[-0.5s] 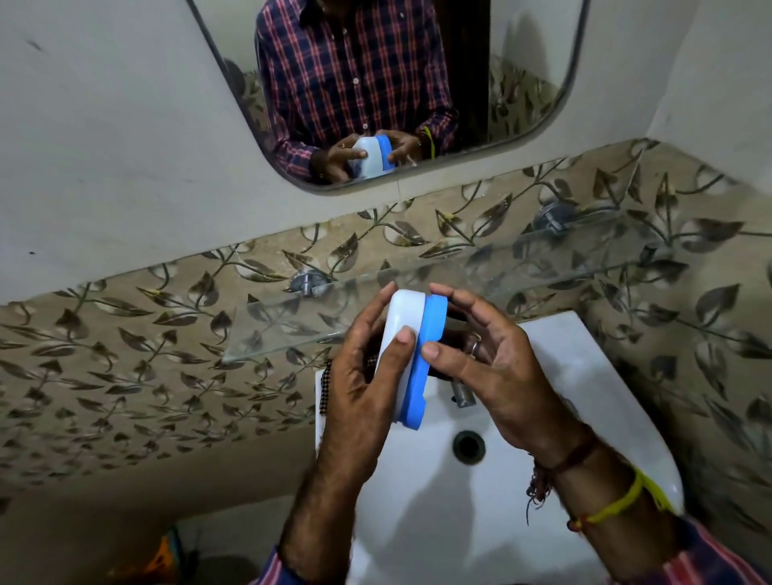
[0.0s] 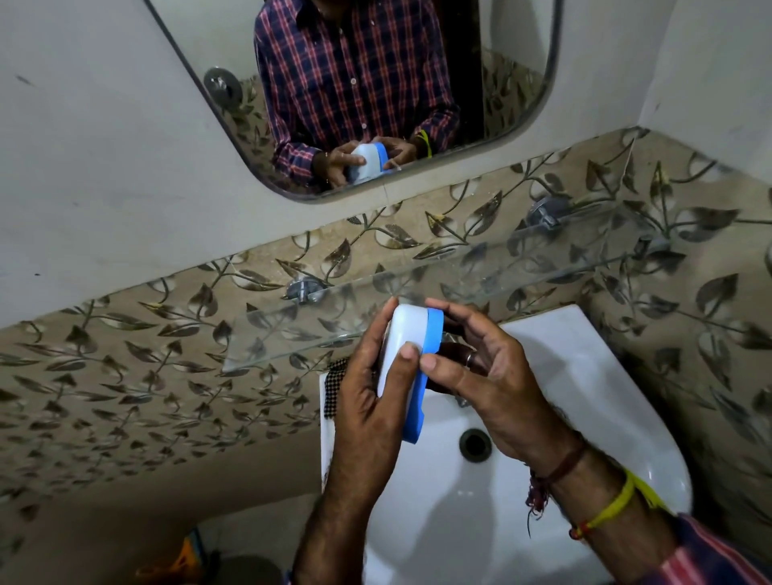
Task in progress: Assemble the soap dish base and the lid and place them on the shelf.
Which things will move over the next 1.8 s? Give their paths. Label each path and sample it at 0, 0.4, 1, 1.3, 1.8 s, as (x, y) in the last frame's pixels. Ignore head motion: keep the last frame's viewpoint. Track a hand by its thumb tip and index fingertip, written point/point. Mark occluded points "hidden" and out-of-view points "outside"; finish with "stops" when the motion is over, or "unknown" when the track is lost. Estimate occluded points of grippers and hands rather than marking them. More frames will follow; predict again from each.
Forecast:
blue soap dish with white lid: (409, 365) (412, 363) (408, 369) (410, 322) (404, 270)
left hand: (410, 346)/(395, 299) (410, 342)/(395, 298) (404, 343)/(398, 300) (394, 363)/(372, 314) (392, 305)/(372, 261)
right hand: (424, 362)/(428, 304) (429, 356)/(428, 303) (412, 371)/(408, 302) (435, 328)/(441, 276) (429, 288)/(439, 249)

